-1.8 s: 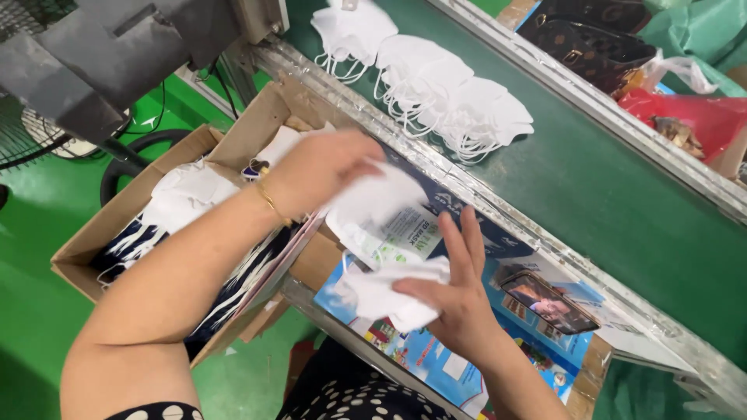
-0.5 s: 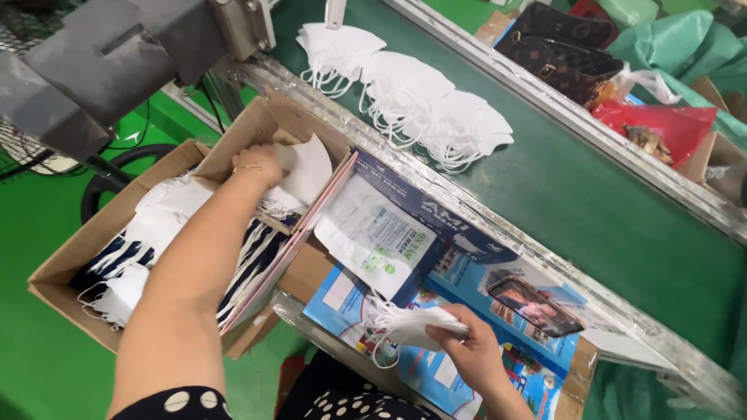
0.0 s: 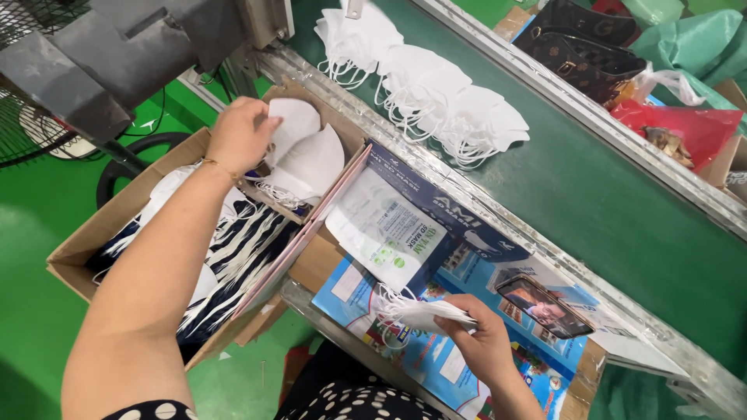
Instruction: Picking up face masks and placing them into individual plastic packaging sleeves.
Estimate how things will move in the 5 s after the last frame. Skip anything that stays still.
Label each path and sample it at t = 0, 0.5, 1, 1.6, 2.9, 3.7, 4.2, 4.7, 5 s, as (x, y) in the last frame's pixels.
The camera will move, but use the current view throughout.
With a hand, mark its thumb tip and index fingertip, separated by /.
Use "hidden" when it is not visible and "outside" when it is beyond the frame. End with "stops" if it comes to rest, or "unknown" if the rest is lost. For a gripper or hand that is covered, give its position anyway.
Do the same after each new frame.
stack of white masks: (420, 314) (406, 303) (430, 326) (440, 321) (464, 320) (473, 329) (461, 339) hidden hidden
white and navy plastic sleeve: (391, 233) (391, 233) (391, 233) (391, 233) (368, 221) (418, 279) (429, 334) (444, 343) (454, 344)
single white mask: (292, 124) (411, 283) hidden hidden hidden hidden hidden hidden hidden
single white mask: hidden (313, 164) (306, 125) hidden hidden hidden hidden hidden hidden
left hand: (281, 124)/(272, 117) (336, 147)/(343, 136) (302, 122)/(292, 118) (417, 313)/(437, 259) (407, 268)/(407, 255) (441, 325)/(438, 321) (456, 316)/(456, 304) (450, 337)/(441, 325) (464, 334)/(457, 326)
right hand: (439, 320)/(440, 309) (427, 323)/(428, 308) (443, 336)/(445, 321) (444, 335)/(464, 306) (466, 353)/(462, 327) (463, 319)/(470, 314) (448, 355)/(445, 337) (453, 363)/(468, 330) (454, 354)/(486, 312)

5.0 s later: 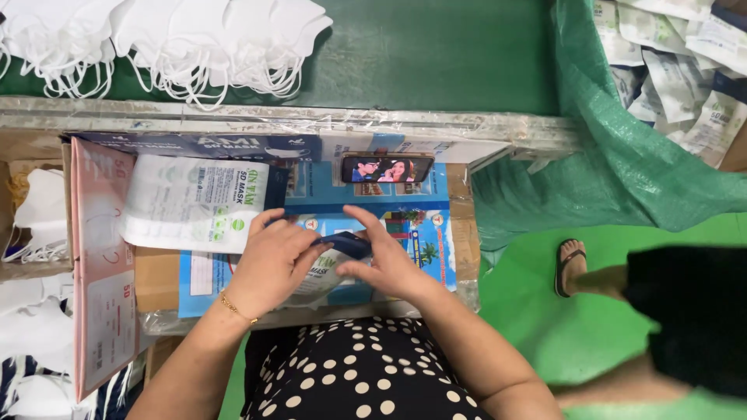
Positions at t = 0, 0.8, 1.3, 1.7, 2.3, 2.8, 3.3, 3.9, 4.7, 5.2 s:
stack of white masks: (275, 39) (275, 39) (430, 160) (338, 241) (347, 237) (355, 243) (388, 211) (369, 221) hidden hidden
white and navy plastic sleeve: (327, 264) (580, 47) hidden hidden hidden hidden hidden hidden hidden hidden
white and navy plastic sleeve: (201, 203) (201, 203) (201, 203) (201, 203) (201, 203) (201, 203) (212, 213) (296, 206) (315, 284) (317, 279)
left hand: (325, 251)/(318, 248) (291, 105)/(261, 50) (391, 179)/(399, 154) (331, 266)/(331, 203) (333, 244)/(343, 192) (338, 264)/(340, 217) (285, 237)/(281, 220) (326, 244)/(320, 243) (348, 268)/(342, 251) (338, 258)/(331, 250)
right hand: (339, 268)/(346, 212) (545, 169)/(532, 151) (436, 213)/(472, 166) (346, 261)/(355, 213) (354, 249)/(349, 226) (356, 257)/(349, 240) (392, 231)/(391, 229) (355, 229)/(356, 220) (358, 283)/(349, 272) (351, 261)/(344, 247)

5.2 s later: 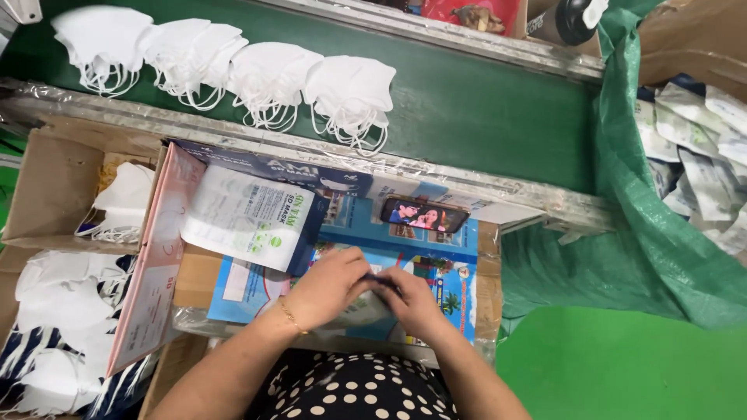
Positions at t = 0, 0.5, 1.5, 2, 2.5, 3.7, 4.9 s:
stack of white masks: (350, 93) (350, 93) (389, 274) (394, 293) (387, 271) hidden hidden
stack of white masks: (271, 79) (271, 79) (271, 79) (271, 79) (271, 79) (271, 79) (407, 61)
white and navy plastic sleeve: (364, 301) (562, 156) hidden hidden hidden hidden hidden
white and navy plastic sleeve: (253, 219) (253, 219) (253, 219) (253, 219) (270, 226) (362, 283) outside
left hand: (368, 285)/(363, 275) (363, 168)/(352, 126) (353, 289)/(375, 230) (330, 257)/(335, 227) (312, 245)/(309, 236) (351, 240)/(345, 240) (365, 100)/(366, 69)
right hand: (377, 290)/(373, 275) (544, 228)/(519, 215) (377, 289)/(393, 248) (402, 299)/(395, 287) (390, 294)/(390, 277) (373, 301)/(371, 272) (494, 253)/(496, 231)

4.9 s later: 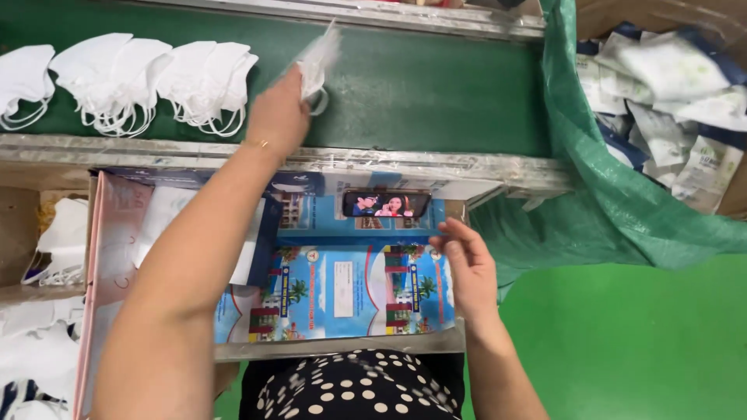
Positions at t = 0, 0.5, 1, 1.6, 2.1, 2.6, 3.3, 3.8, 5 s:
stack of white masks: (317, 65) (354, 265) (357, 283) (341, 272) (336, 280) (303, 290) (335, 278) hidden hidden
white and navy plastic sleeve: (210, 233) (210, 233) (210, 233) (220, 241) (219, 241) (261, 259) (308, 314) (309, 313) (376, 235)
left hand: (303, 109)/(299, 78) (332, 290)/(340, 231) (303, 273)/(304, 243) (275, 266)/(272, 248) (276, 261)/(271, 245) (302, 266)/(294, 265) (320, 266)/(311, 248) (323, 265)/(319, 267) (314, 216)/(311, 202)
right hand: (454, 239)/(454, 217) (353, 287)/(360, 243) (378, 292)/(368, 277) (365, 293)/(351, 267) (361, 298)/(346, 274) (324, 291)/(330, 270) (338, 306)/(338, 283) (340, 311)/(336, 292) (438, 253)/(435, 241)

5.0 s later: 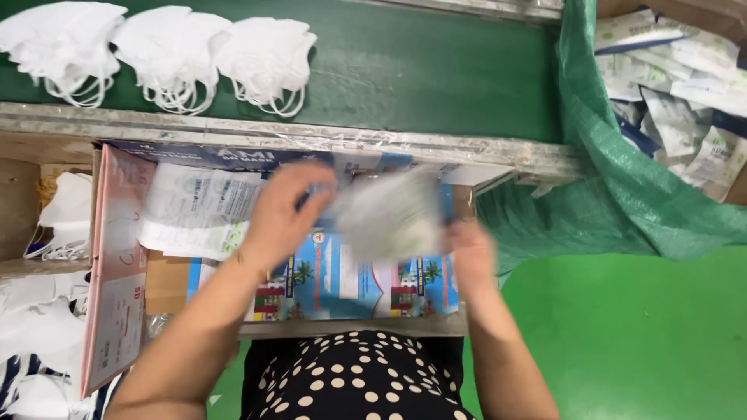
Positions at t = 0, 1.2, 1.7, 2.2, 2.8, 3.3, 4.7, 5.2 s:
stack of white masks: (268, 61) (356, 249) (433, 267) (332, 291) (361, 247) hidden hidden hidden
stack of white masks: (68, 213) (68, 213) (68, 213) (68, 213) (68, 213) (68, 213) (124, 204) (128, 194)
white and navy plastic sleeve: (212, 212) (212, 212) (236, 219) (238, 229) (285, 243) (282, 324) hidden hidden
left hand: (330, 193)/(327, 179) (346, 279)/(349, 224) (292, 253)/(293, 232) (309, 238)/(300, 242) (333, 248)/(325, 228) (364, 267)/(355, 262) (103, 201)/(88, 198) (126, 200)/(104, 192)
right hand: (450, 237)/(447, 225) (354, 274)/(355, 247) (400, 258)/(394, 250) (351, 295)/(347, 277) (357, 272)/(355, 262) (390, 262)/(383, 252) unknown

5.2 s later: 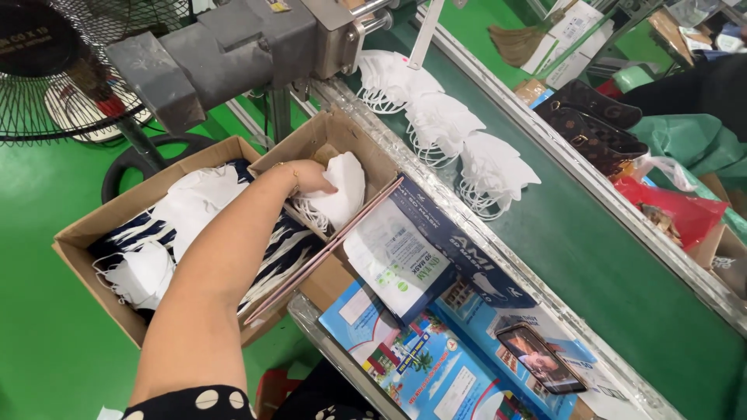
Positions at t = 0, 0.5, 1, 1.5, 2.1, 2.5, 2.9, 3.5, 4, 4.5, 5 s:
stack of white masks: (337, 191) (355, 146) (447, 289) (448, 332) (452, 335) (442, 312) (432, 325) (435, 339) (454, 354) (442, 367) (440, 382)
single white mask: hidden hidden hidden hidden hidden (457, 321) (453, 329) (520, 348) (466, 350) hidden hidden
left hand: (333, 194)/(322, 176) (346, 142)/(350, 133) (435, 275)/(455, 264) (440, 319)/(449, 310) (443, 327)/(449, 312) (433, 297)/(429, 280) (419, 306)/(427, 303) (428, 329)/(440, 327) (422, 340)/(433, 341) (423, 378)/(458, 342) (425, 364)/(467, 356)

